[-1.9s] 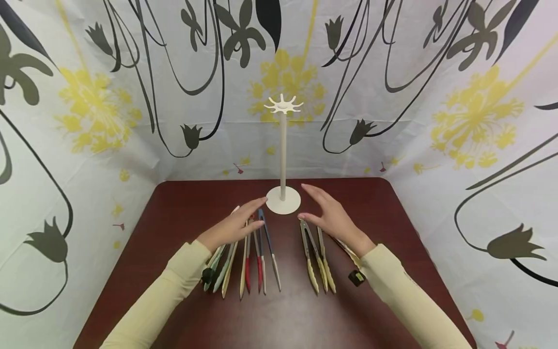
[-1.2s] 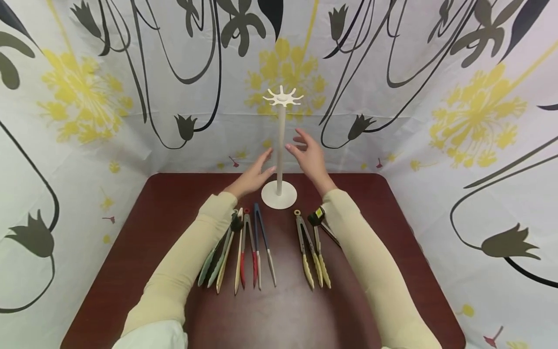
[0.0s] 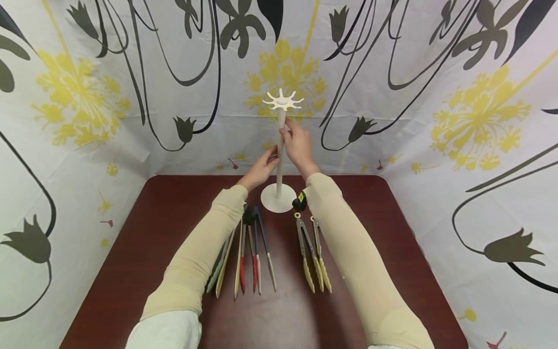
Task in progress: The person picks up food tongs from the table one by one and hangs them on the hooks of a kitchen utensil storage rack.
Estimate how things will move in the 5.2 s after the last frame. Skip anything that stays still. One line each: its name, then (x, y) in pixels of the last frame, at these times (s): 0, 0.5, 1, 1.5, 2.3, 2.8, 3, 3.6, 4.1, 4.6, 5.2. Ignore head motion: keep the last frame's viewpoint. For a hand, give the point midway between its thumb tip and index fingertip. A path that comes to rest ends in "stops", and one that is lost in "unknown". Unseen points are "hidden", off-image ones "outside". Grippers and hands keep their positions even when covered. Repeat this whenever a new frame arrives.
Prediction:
white utensil rack with hooks: (280, 155) (279, 159) (278, 164) (277, 170) (280, 180) stops
left hand: (284, 151) (284, 154) (284, 158) (283, 162) (287, 171) (288, 174) (288, 175) (288, 174) (259, 178) (238, 195) (227, 209)
right hand: (286, 122) (284, 126) (284, 133) (282, 138) (285, 148) (286, 151) (286, 151) (286, 152) (296, 125) (288, 133) (286, 135)

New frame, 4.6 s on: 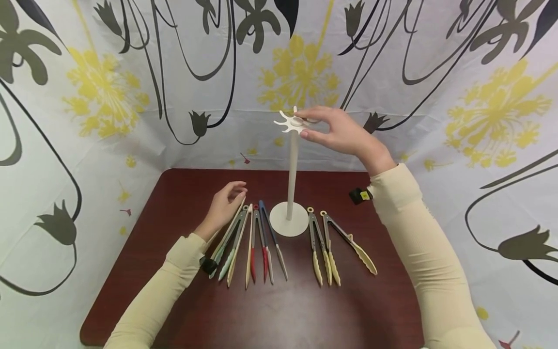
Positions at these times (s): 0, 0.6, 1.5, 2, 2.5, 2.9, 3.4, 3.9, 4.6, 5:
wooden tongs: (227, 231) (227, 231) (222, 228) (222, 228) (222, 222) (222, 211) (224, 204) (233, 191) (240, 175) (247, 165)
left hand: (251, 188) (240, 202) (224, 225) (225, 227) (222, 222) (223, 212) (225, 205) (234, 194) (241, 180) (246, 172)

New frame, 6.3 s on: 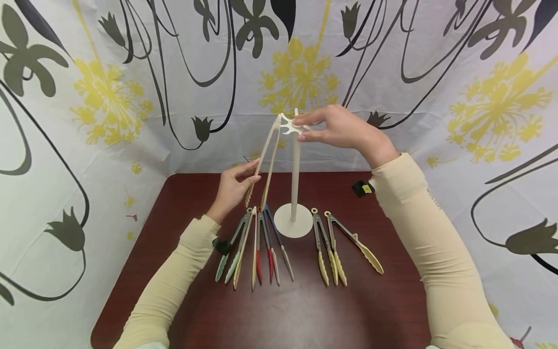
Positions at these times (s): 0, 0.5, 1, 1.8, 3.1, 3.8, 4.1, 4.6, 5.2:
wooden tongs: (266, 161) (271, 163) (272, 164) (277, 165) (282, 164) stops
left hand: (264, 168) (270, 170) (270, 171) (278, 173) (282, 172) (281, 171) (282, 171) (282, 168) (273, 164)

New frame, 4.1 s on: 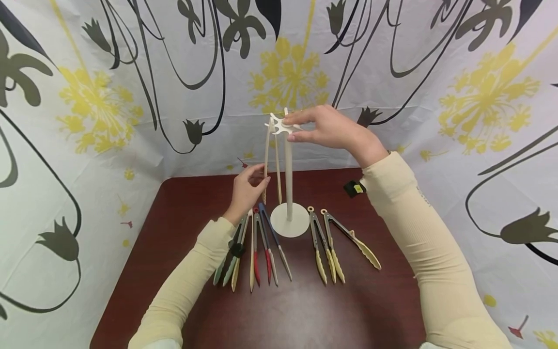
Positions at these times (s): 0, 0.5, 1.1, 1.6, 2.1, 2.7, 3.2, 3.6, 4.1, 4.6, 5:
left hand: (274, 171) (274, 168) (265, 165) (244, 175) (238, 195) (237, 223) (238, 235) (238, 235) (231, 234) (235, 230) (237, 232)

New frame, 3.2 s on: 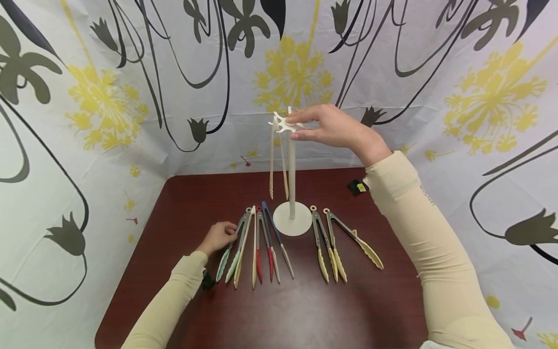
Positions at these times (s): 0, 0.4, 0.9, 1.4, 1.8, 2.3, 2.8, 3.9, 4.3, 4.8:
mint green tipped metal tongs: (235, 243) (234, 244) (230, 244) (229, 244) (229, 244) (228, 241) (228, 214) (247, 186) (254, 182) (262, 180)
left hand: (241, 233) (241, 234) (234, 233) (238, 229) (240, 230) (239, 226) (239, 200) (255, 175) (261, 172) (269, 169)

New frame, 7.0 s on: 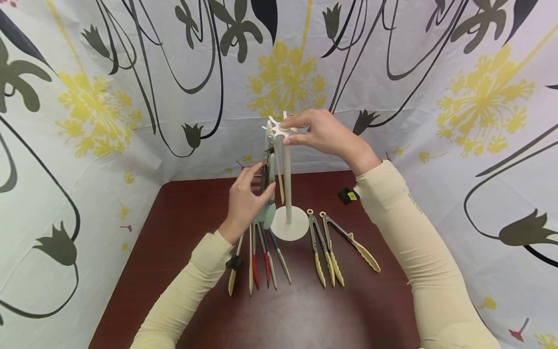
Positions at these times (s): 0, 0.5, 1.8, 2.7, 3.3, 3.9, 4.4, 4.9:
mint green tipped metal tongs: (268, 181) (272, 179) (278, 177) (272, 172) stops
left hand: (274, 173) (277, 172) (280, 169) (257, 179) (242, 211) (245, 226) (245, 230) (244, 236)

